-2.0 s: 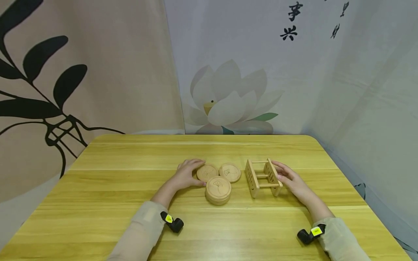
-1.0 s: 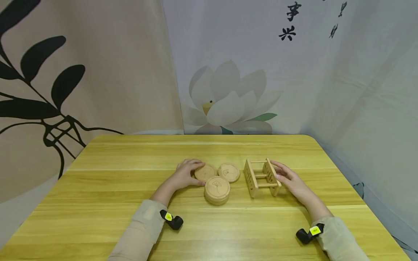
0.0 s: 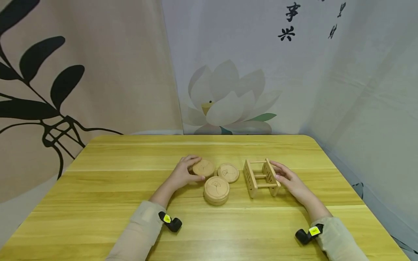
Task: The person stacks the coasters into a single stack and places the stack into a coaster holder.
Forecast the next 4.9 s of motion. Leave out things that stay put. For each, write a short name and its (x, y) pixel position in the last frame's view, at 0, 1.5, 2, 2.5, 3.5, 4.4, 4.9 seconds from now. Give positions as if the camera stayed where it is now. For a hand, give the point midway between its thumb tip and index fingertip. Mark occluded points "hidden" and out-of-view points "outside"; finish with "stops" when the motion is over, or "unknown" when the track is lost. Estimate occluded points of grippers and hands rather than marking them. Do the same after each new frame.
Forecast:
round wooden coaster: (203, 167) (210, 174) (211, 178) (213, 181) (216, 186) stops
left hand: (200, 167) (205, 173) (208, 177) (209, 180) (211, 184) stops

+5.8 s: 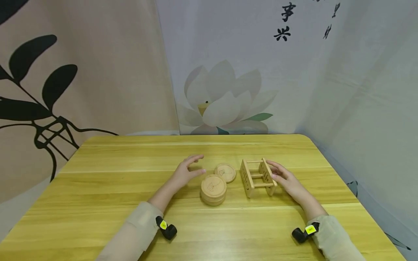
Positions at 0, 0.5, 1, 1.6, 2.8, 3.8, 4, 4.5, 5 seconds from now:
round wooden coaster: (225, 173) (225, 173) (225, 173) (225, 173) (226, 172) (225, 170) (224, 169) (223, 165) (221, 162)
left hand: (201, 162) (207, 160) (215, 162) (219, 165) (217, 169) (218, 168) (218, 167) (216, 164) (215, 162)

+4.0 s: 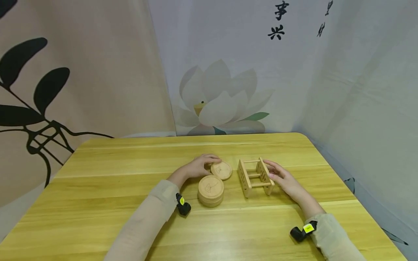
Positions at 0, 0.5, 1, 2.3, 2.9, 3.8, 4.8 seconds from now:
round wooden coaster: (221, 170) (219, 166) (217, 164) (211, 159) (209, 161) (211, 171) (210, 181)
left hand: (215, 168) (213, 165) (212, 163) (205, 159) (203, 161) (204, 171) (204, 181)

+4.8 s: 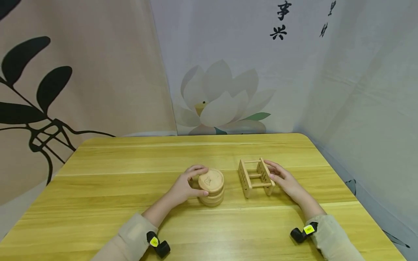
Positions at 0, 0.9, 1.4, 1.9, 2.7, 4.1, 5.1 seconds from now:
left hand: (205, 180) (205, 184) (206, 185) (205, 185) (205, 185) (188, 182) (168, 181)

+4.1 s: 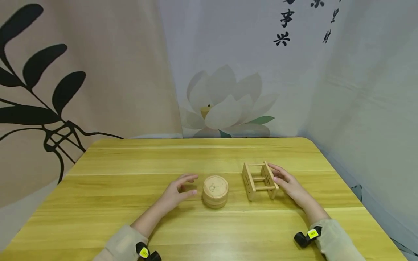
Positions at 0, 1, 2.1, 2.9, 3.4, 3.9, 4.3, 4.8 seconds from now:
left hand: (193, 183) (174, 181) (185, 190) (203, 193) (207, 191) (209, 190) stops
right hand: (267, 170) (268, 171) (250, 178) (223, 193) (217, 194) (213, 193) stops

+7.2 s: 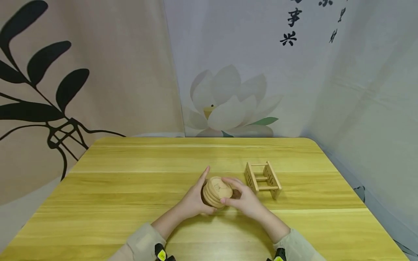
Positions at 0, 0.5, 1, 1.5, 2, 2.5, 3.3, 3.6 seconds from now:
stack of round wooden coasters: (217, 192) (219, 193) (220, 192) (223, 188) (225, 184) (226, 185) (229, 184) (232, 184)
left hand: (209, 187) (209, 187) (210, 184) (214, 181) (218, 178) (220, 179) (225, 178) (227, 178)
right hand: (217, 188) (220, 189) (223, 188) (227, 184) (230, 181) (230, 182) (232, 180) (235, 180)

